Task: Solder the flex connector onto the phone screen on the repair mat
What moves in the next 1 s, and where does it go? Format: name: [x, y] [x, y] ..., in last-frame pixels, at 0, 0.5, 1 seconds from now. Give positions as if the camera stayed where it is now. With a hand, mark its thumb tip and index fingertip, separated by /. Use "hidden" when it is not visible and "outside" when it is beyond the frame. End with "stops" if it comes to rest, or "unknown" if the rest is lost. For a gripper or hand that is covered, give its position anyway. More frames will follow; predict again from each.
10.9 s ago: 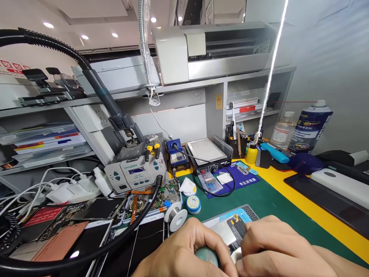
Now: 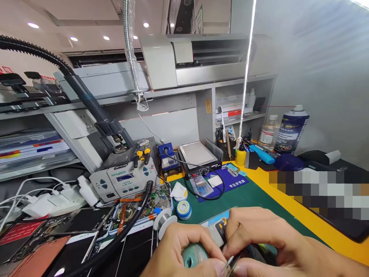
black phone screen assembly: [231, 265] [230, 273] [231, 276]
right hand: [236, 274]/[227, 269] outside outside

